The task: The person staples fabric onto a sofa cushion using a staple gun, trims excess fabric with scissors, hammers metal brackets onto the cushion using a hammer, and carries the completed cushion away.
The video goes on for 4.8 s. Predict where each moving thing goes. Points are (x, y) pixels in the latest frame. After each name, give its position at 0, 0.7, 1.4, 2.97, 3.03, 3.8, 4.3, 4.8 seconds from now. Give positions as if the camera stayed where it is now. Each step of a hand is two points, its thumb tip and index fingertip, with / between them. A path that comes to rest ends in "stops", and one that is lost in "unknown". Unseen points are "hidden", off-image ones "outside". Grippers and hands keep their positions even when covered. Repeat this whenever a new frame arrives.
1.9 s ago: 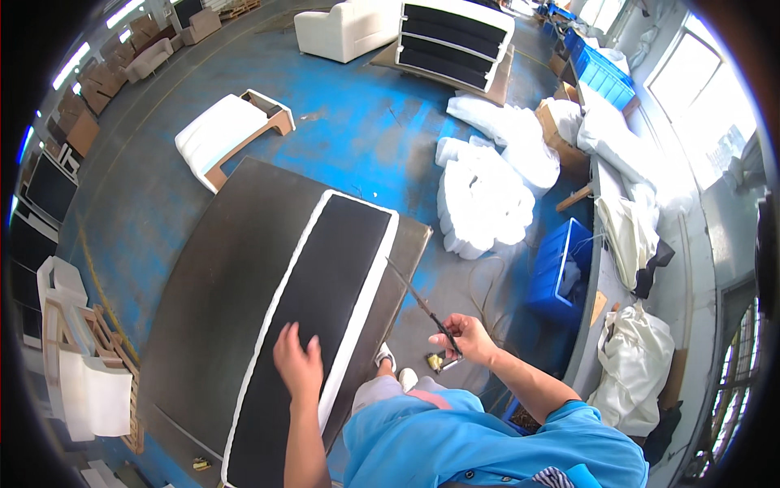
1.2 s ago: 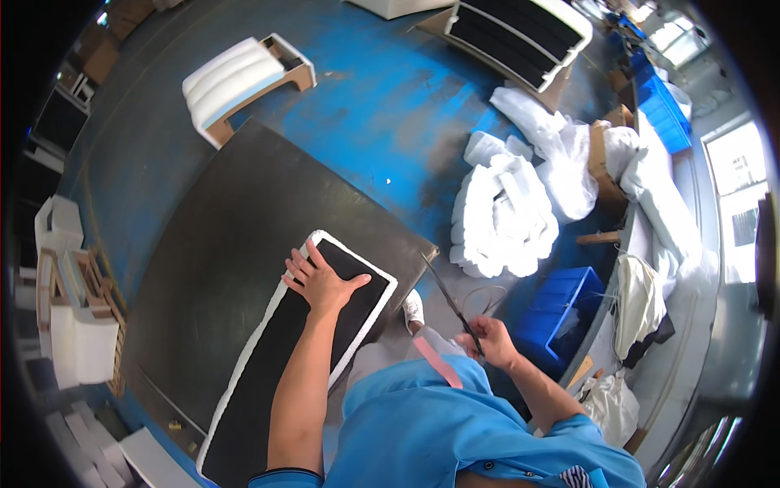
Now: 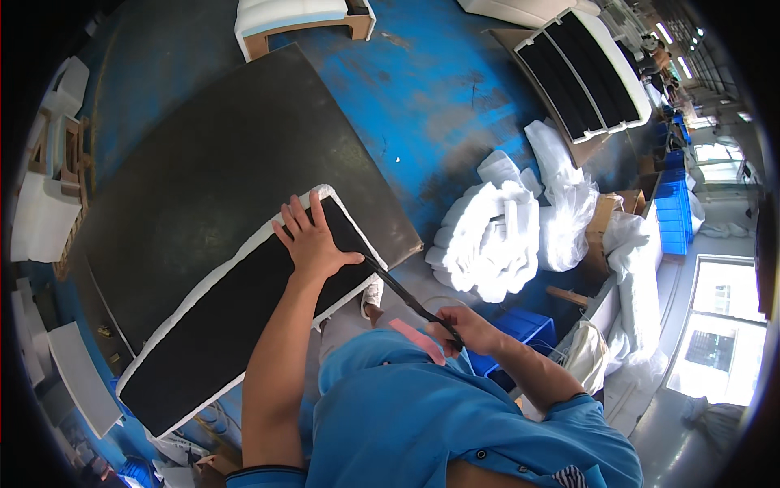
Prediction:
white sofa cushion with black underside: (238, 317) (238, 318) (235, 317) (254, 298) stops
black scissors: (414, 303) (412, 303) (400, 288) (217, 334) (190, 365) (144, 428) (164, 419) (151, 419)
left hand: (357, 259)/(311, 192) (357, 260)/(312, 192) (356, 263)/(310, 192) (251, 315)/(243, 300) (220, 341)/(210, 329) (169, 429)/(165, 427) (183, 415)/(181, 408) (167, 411)/(162, 404)
right hand: (426, 327)/(438, 337) (424, 328)/(437, 337) (411, 321)/(425, 321) (296, 316)/(289, 306) (281, 312)/(275, 298) unknown

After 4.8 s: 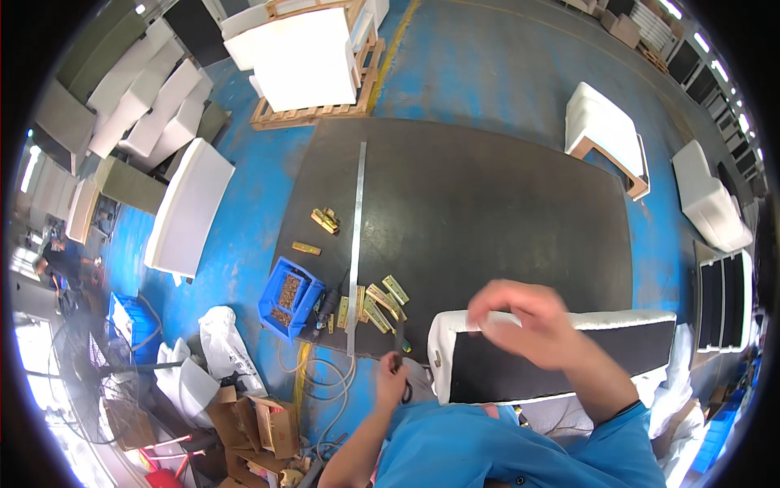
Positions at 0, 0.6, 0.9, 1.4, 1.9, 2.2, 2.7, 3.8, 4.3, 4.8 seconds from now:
white sofa cushion with black underside: (561, 360) (519, 339) (520, 338) (527, 345) (533, 354) (533, 357) (540, 368) (570, 362) stops
black scissors: (399, 360) (334, 271) (348, 279) (348, 279) (348, 279) (348, 279) hidden hidden hidden hidden
gold metal bracket: hidden (336, 219) (336, 223) (330, 241) (331, 246) (328, 245) (347, 240) (556, 329) (654, 391) (662, 375)
gold metal bracket: hidden (338, 217) (338, 222) (331, 243) (336, 242) (343, 245) (347, 245) (483, 316) (492, 302) (483, 279)
gold metal bracket: hidden (335, 221) (333, 221) (328, 239) (342, 243) stops
left hand: (408, 363)/(398, 351) (348, 275)/(338, 273) (346, 228)/(337, 235) (327, 249)/(333, 252) (329, 252)/(335, 256) (340, 246)/(337, 251) (359, 250)/(352, 255) (489, 342)/(489, 341) (503, 324)/(481, 308) (489, 309)/(462, 304)
right hand: (499, 334)/(495, 322) (499, 329)/(506, 320) (499, 319)/(508, 314) (495, 322)/(503, 317) (497, 321)/(503, 318) (493, 330)/(500, 326) (491, 354)/(501, 347) (539, 329)/(536, 326) (645, 394)/(639, 395) (653, 382)/(651, 385)

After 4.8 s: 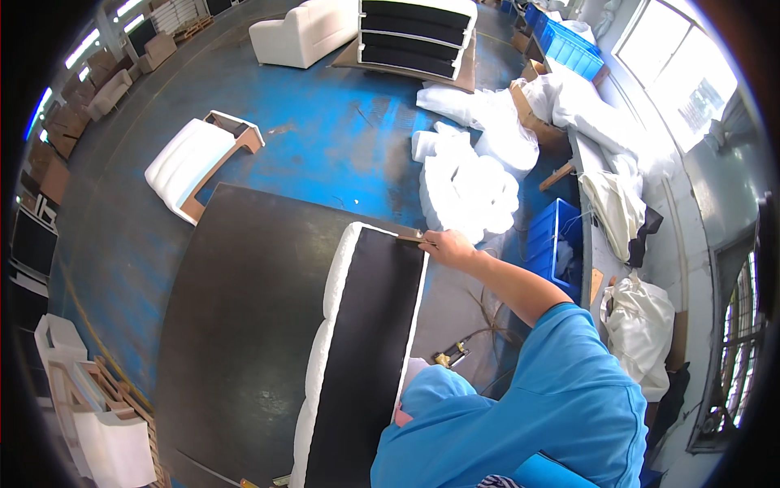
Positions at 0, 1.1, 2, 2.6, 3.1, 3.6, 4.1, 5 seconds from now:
white sofa cushion with black underside: (360, 354) (360, 385) (357, 393) (360, 390) (353, 390) (319, 381) (310, 373) (297, 345)
gold metal bracket: (412, 239) (369, 236) (373, 259) stops
gold metal bracket: (249, 483) outside outside outside hidden hidden hidden hidden
left hand: (271, 487)/outside outside outside outside outside outside outside (315, 460)/(288, 453)
right hand: (422, 248)/(428, 246) (385, 242)/(376, 223) (325, 314)/(328, 306) (324, 315)/(329, 306) (325, 308)/(331, 299) (305, 281)/(316, 268) (281, 340)/(273, 318) (472, 485)/outside

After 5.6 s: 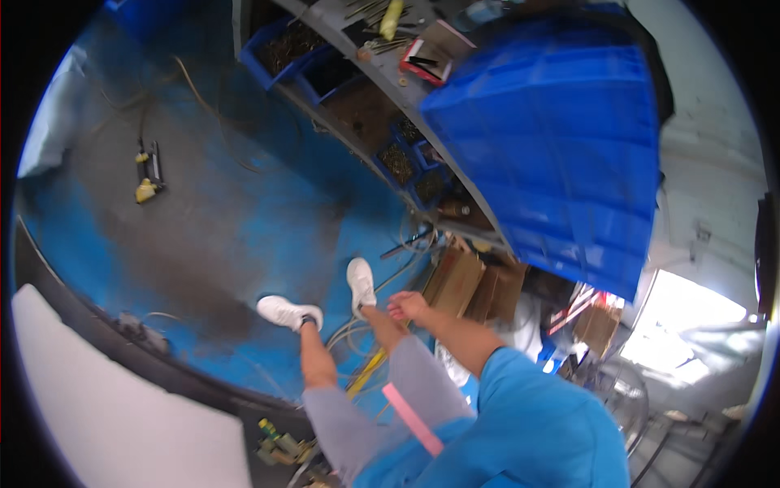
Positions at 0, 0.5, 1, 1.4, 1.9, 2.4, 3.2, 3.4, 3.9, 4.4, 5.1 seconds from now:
white sofa cushion with black underside: (122, 415) (122, 415) (122, 415) (110, 399) (103, 404) (93, 401) (95, 406) (95, 404) (100, 395) (97, 377) (99, 379)
claw hammer: (406, 245) (421, 246) (392, 260) (320, 325) (83, 371) outside outside outside (93, 462) hidden hidden
left hand: outside (185, 407)/(176, 419) outside (172, 487)/outside outside (212, 486)/outside outside outside outside (104, 460)/(112, 478) (113, 467)/(121, 482)
right hand: (388, 297)/(386, 302) (419, 237)/(419, 243) (406, 273)/(410, 285) (359, 435)/(352, 417) unknown

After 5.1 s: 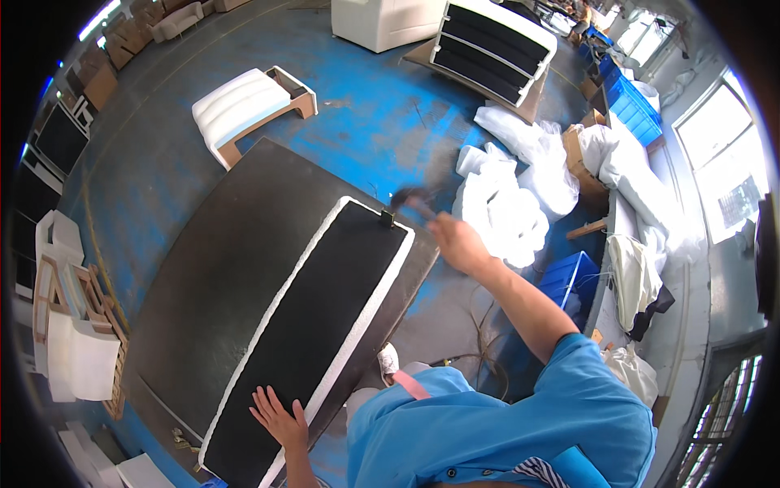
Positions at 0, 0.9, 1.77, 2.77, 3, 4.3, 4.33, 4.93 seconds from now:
white sofa cushion with black underside: (311, 329) hidden (332, 337) (335, 357) (306, 363) (346, 366) (344, 367) (357, 352)
claw hammer: (422, 209) (422, 201) (423, 465) hidden hidden hidden hidden hidden
right hand: (437, 217)/(445, 226) (429, 218)/(439, 230) (416, 472)/(414, 472) outside (425, 487)/(422, 487) (383, 225)/(399, 219) (387, 233)/(403, 225) (398, 252)/(425, 250)

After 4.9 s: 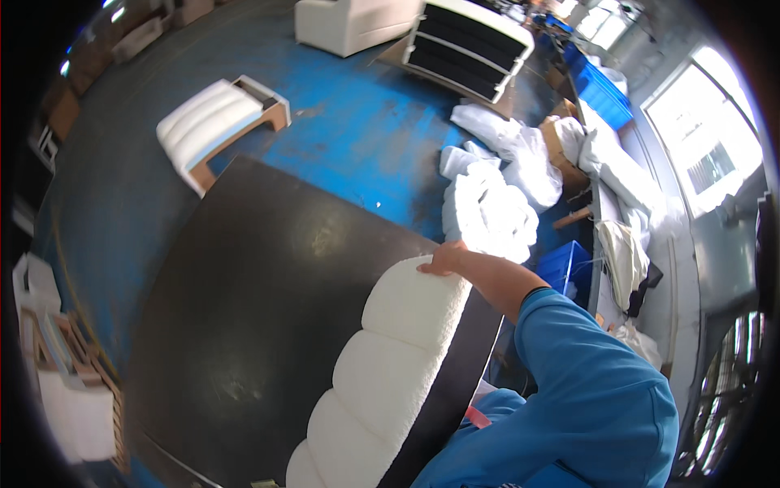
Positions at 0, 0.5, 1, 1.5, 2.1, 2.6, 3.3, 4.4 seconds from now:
white sofa cushion with black underside: (390, 378) (447, 293) (510, 226) (542, 171) (510, 97) (508, 34) (493, 7) (488, 6)
left hand: (275, 484)/outside (228, 385)/(227, 406) (329, 203)/(310, 224) (431, 91)/(410, 99) (447, 27)/(431, 28) outside outside outside
right hand: (420, 268)/(444, 261) (531, 245)/(541, 258) (592, 229)/(595, 248) (619, 237)/(617, 257) (588, 206)/(583, 227) (568, 164)/(555, 170) (568, 46)/(573, 55) (587, 77)/(588, 82)

